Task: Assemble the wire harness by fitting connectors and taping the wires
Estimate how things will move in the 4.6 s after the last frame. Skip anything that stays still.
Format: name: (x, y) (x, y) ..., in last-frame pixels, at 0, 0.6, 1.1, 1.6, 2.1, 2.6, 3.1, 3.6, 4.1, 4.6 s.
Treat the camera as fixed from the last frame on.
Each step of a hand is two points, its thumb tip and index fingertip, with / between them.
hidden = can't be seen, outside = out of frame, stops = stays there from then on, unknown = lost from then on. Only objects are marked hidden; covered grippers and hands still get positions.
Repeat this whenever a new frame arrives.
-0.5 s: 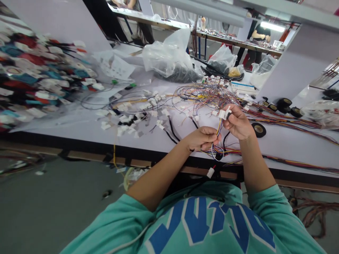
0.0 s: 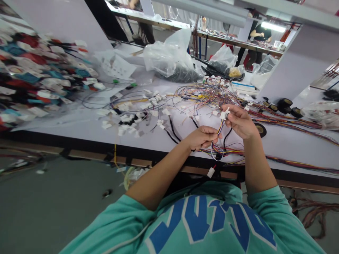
black tape roll: (260, 130) (260, 130) (260, 130) (257, 130) (233, 127) (226, 131) (224, 143) (224, 141) (221, 134) (221, 122)
left hand: (221, 138)/(220, 139) (222, 133)/(220, 134) (222, 132)/(220, 134) (220, 131)/(219, 133) (221, 130)/(220, 131) (221, 129)/(214, 129) (220, 130)/(214, 131) (218, 134)/(215, 132) (221, 130)/(214, 132) (221, 129)/(218, 130)
right hand: (227, 116)/(223, 110) (227, 110)/(227, 113) (226, 111)/(227, 113) (256, 135)/(253, 127) (235, 129)/(235, 129) (229, 130)/(225, 132) (219, 130)/(216, 134) (218, 130)/(212, 131) (220, 126)/(214, 117) (223, 129)/(218, 124)

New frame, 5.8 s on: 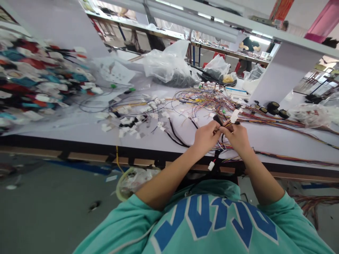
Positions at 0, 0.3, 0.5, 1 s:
wire harness with white connectors: (223, 131) (224, 132) (229, 130) (231, 130)
black tape roll: (218, 122) (214, 120) (223, 121) (221, 129)
left hand: (222, 132)/(218, 132) (221, 119)/(222, 123) (220, 116)/(224, 123) (227, 144)/(228, 130)
right hand: (221, 127)/(220, 128) (224, 126)/(223, 130) (229, 125)/(229, 129) (232, 124)/(233, 128)

